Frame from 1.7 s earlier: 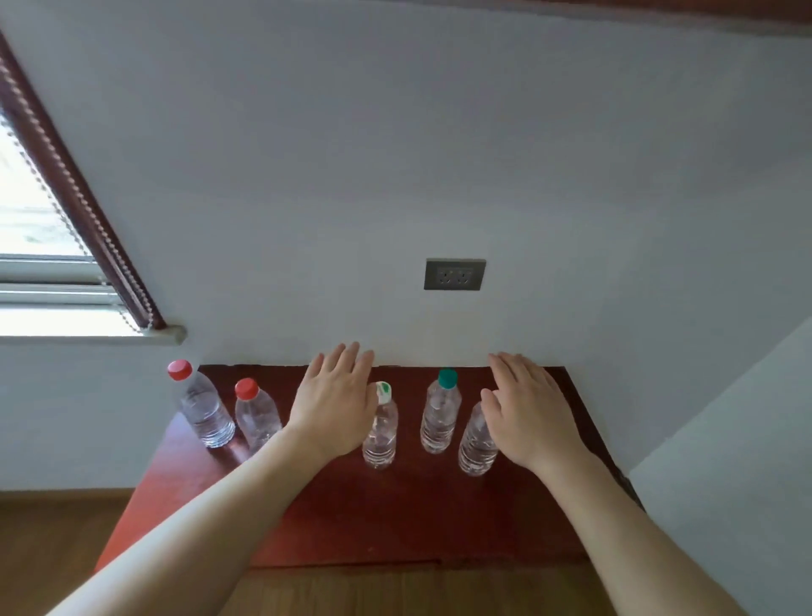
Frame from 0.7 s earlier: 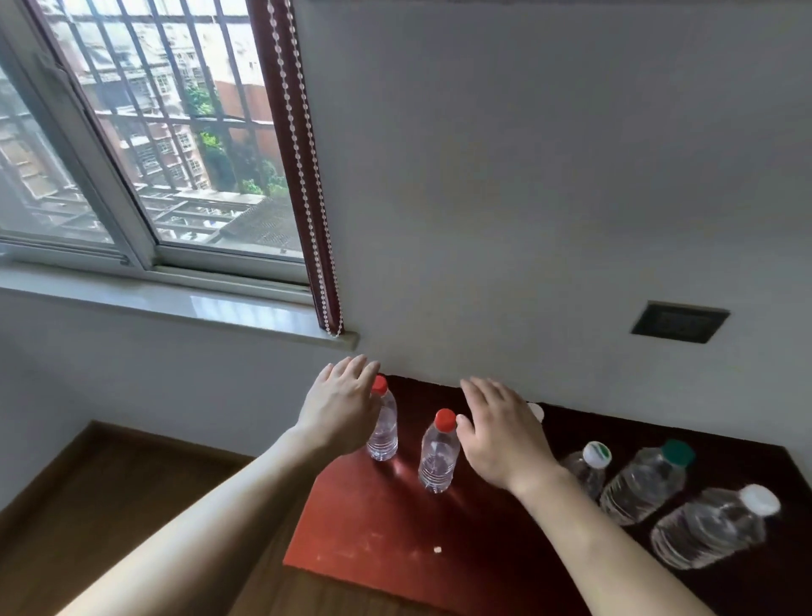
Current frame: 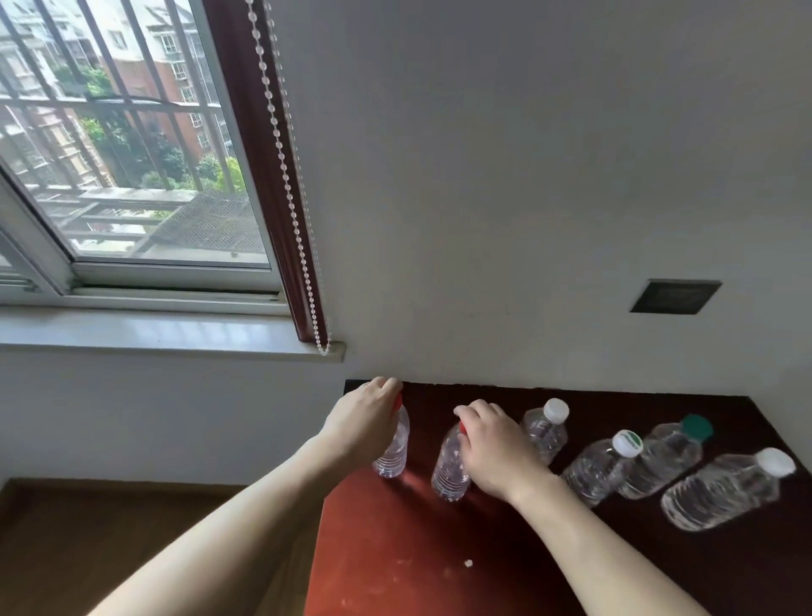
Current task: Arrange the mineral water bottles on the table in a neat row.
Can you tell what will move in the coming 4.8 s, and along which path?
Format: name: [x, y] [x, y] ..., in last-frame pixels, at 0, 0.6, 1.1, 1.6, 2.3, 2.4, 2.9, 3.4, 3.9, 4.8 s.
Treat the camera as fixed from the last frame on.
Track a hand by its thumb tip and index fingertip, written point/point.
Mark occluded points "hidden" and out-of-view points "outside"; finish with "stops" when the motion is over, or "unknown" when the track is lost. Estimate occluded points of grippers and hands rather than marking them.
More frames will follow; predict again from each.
clear bottle with red cap: [395, 439] [395, 390] [398, 373] [398, 370] [399, 371] [394, 363] stops
clear bottle with red cap: [452, 464] [432, 391] [426, 370] [426, 367] [426, 364] [438, 365] stops
clear bottle with white cap: [542, 434] [542, 434] [542, 434] [542, 434] [542, 434] [542, 434] [542, 434] [542, 434] [542, 434] [511, 441]
clear bottle with white and green cap: [600, 469] [600, 469] [600, 469] [600, 469] [600, 469] [600, 469] [600, 469] [600, 469] [600, 469] [569, 460]
left hand: [398, 399]/[395, 397] [396, 347]/[397, 342] [398, 332]/[402, 324] [400, 331]/[405, 320] [397, 346]/[404, 315] [399, 344]/[402, 312] [403, 330]/[399, 301] [492, 354]/[488, 314] [568, 408]/[564, 370] [516, 401]/[521, 384]
right hand: [464, 431]/[455, 408] [438, 358]/[433, 343] [432, 340]/[424, 328] [429, 338]/[420, 321] [428, 338]/[426, 313] [429, 338]/[428, 313] [451, 330]/[454, 303] [561, 371]/[564, 335] [624, 430]/[625, 392] [582, 422]/[580, 408]

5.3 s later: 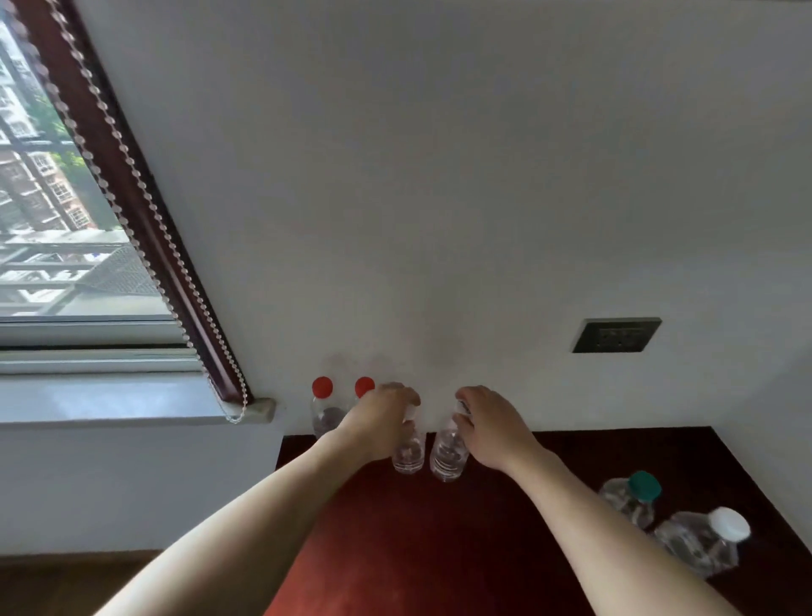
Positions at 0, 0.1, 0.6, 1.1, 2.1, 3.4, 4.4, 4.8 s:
clear bottle with white cap: [409, 443] [408, 435] [401, 430] [401, 429] [402, 428] [387, 404] stops
clear bottle with white and green cap: [449, 446] [444, 435] [433, 423] [432, 421] [435, 420] [466, 426] stops
clear bottle with teal cap: [628, 500] [628, 500] [628, 500] [628, 500] [628, 500] [628, 500] [633, 527] [605, 510]
clear bottle with white cap: [697, 542] [697, 542] [697, 542] [697, 542] [697, 542] [697, 542] [690, 555] [664, 530]
left hand: [409, 420]/[417, 398] [409, 414]/[415, 390] [402, 396]/[409, 374] [401, 393]/[409, 373] [407, 392]/[411, 361] [554, 470]/[534, 418] [653, 492]/[647, 467] [610, 478]/[610, 458]
right hand: [455, 410]/[455, 391] [450, 401]/[451, 383] [436, 388]/[433, 371] [435, 387]/[430, 370] [439, 392]/[438, 360] [662, 484]/[659, 437] [728, 526]/[714, 509] [692, 495]/[681, 487]

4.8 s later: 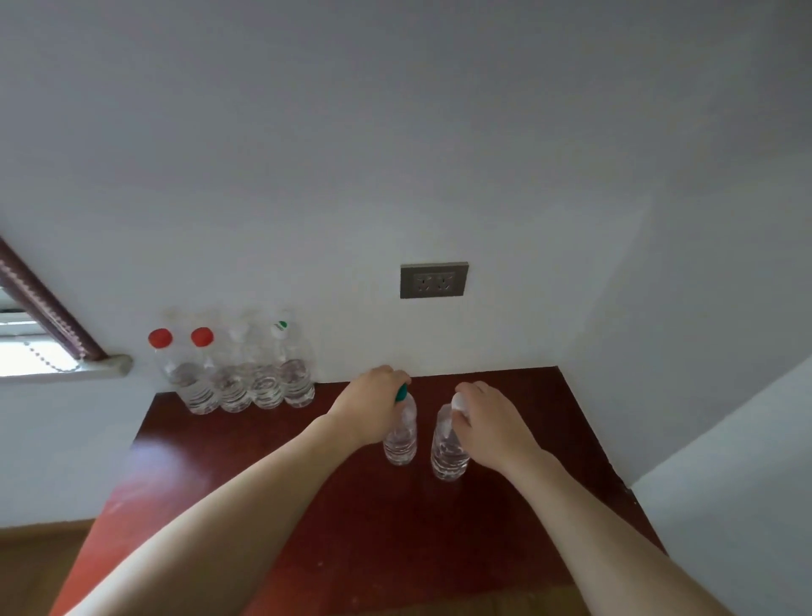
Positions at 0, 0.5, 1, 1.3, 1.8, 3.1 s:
clear bottle with teal cap: [401, 428] [328, 376] [314, 362] stops
clear bottle with white cap: [449, 441] [367, 388] [342, 364] [339, 355] stops
left hand: [397, 398]/[406, 384] [323, 350]/[336, 333] [310, 333]/[322, 319] [311, 333]/[322, 320] [314, 335]/[322, 324] [310, 326]/[309, 308]
right hand: [459, 406]/[457, 402] [377, 353]/[380, 359] [348, 328]/[353, 326] [345, 323]/[349, 318] [343, 327]/[347, 318] [339, 326]/[348, 302]

